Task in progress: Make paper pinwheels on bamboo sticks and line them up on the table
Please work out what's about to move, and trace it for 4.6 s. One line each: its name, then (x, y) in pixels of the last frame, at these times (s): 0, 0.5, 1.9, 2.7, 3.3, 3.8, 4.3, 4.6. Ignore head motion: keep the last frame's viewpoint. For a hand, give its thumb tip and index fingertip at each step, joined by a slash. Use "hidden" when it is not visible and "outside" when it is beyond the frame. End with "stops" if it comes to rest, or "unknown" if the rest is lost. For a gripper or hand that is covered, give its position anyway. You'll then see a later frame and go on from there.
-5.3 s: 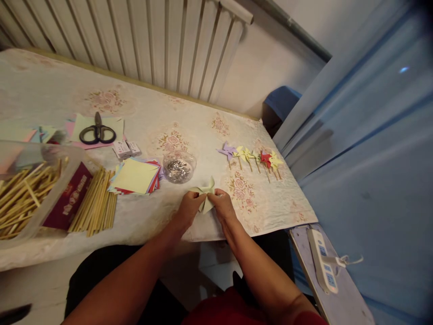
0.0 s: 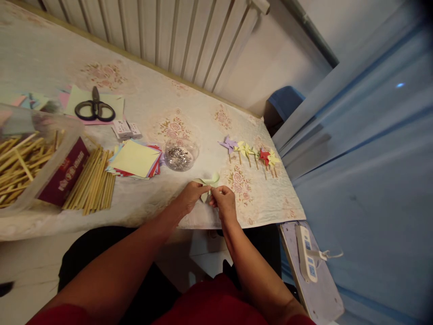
light green paper pinwheel: (210, 185) (207, 184) (204, 185) (197, 184) (202, 186) (201, 187) (202, 184) (203, 183)
small metal thumbtack: hidden hidden hidden hidden hidden hidden (199, 155) (220, 186)
left hand: (215, 188)/(211, 193) (212, 186)/(210, 191) (208, 186)/(205, 189) (207, 185)/(204, 187) (205, 187)/(205, 187) (206, 187)/(205, 186) (204, 187)/(202, 189) (204, 186)/(204, 184)
right hand: (212, 187)/(215, 193) (213, 191)/(214, 193) (221, 187)/(221, 190) (202, 174)/(202, 176) (180, 159)/(177, 160) (177, 158)/(177, 159) (199, 148)/(202, 149) (219, 183)/(223, 185)

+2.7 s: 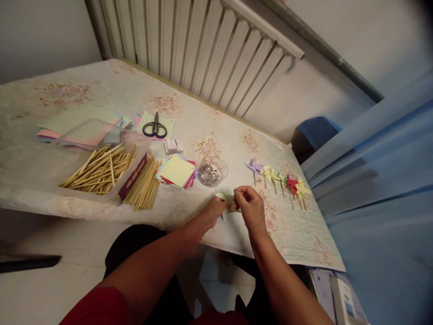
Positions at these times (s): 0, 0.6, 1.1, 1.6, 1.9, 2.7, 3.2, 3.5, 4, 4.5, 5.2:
small metal thumbtack: hidden hidden hidden (232, 174) (246, 207) hidden hidden hidden hidden hidden hidden
right hand: (235, 192)/(234, 194) (212, 174)/(209, 175) (209, 173)/(209, 174) (233, 168)/(235, 169) (246, 203)/(249, 206) (243, 217)/(238, 218) (242, 218)/(241, 220) (245, 219)/(241, 222) stops

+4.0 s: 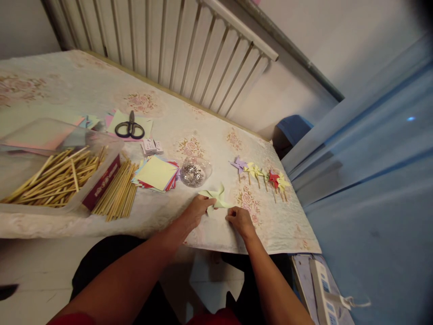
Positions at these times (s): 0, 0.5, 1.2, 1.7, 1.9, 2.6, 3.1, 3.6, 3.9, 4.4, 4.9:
small metal thumbtack: hidden hidden hidden (239, 200) (225, 199) (220, 203) (219, 203) (218, 204) (218, 204) (218, 204) hidden
right hand: (230, 217)/(228, 219) (232, 217)/(228, 220) (232, 218)/(229, 221) (241, 202)/(239, 203) (227, 202)/(226, 204) (223, 204)/(222, 207) stops

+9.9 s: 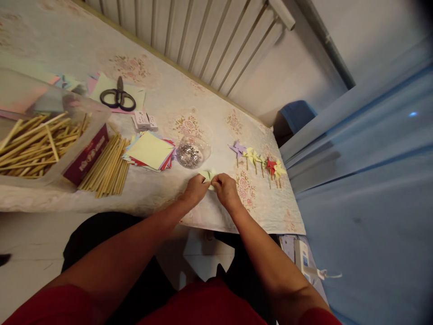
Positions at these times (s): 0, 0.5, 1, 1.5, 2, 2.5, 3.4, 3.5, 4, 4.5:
left hand: (208, 182)/(209, 185) (208, 182)/(209, 184) (208, 181)/(210, 184) (207, 181)/(209, 184) (209, 181)/(210, 182) (211, 182)/(212, 181) (213, 185)/(213, 182) (214, 186)/(214, 183) (217, 183)/(215, 180) (217, 184)/(217, 181)

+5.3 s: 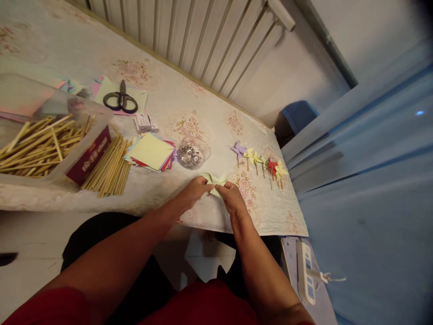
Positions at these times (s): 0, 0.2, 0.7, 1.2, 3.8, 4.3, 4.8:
bamboo stick: hidden hidden hidden hidden hidden (75, 193) (206, 190)
right hand: (214, 186)/(211, 185) (216, 186)/(213, 186) (222, 182)/(219, 184) (223, 195)/(219, 193) (89, 203)/(91, 202) (81, 207)/(84, 208) (217, 191)/(211, 192)

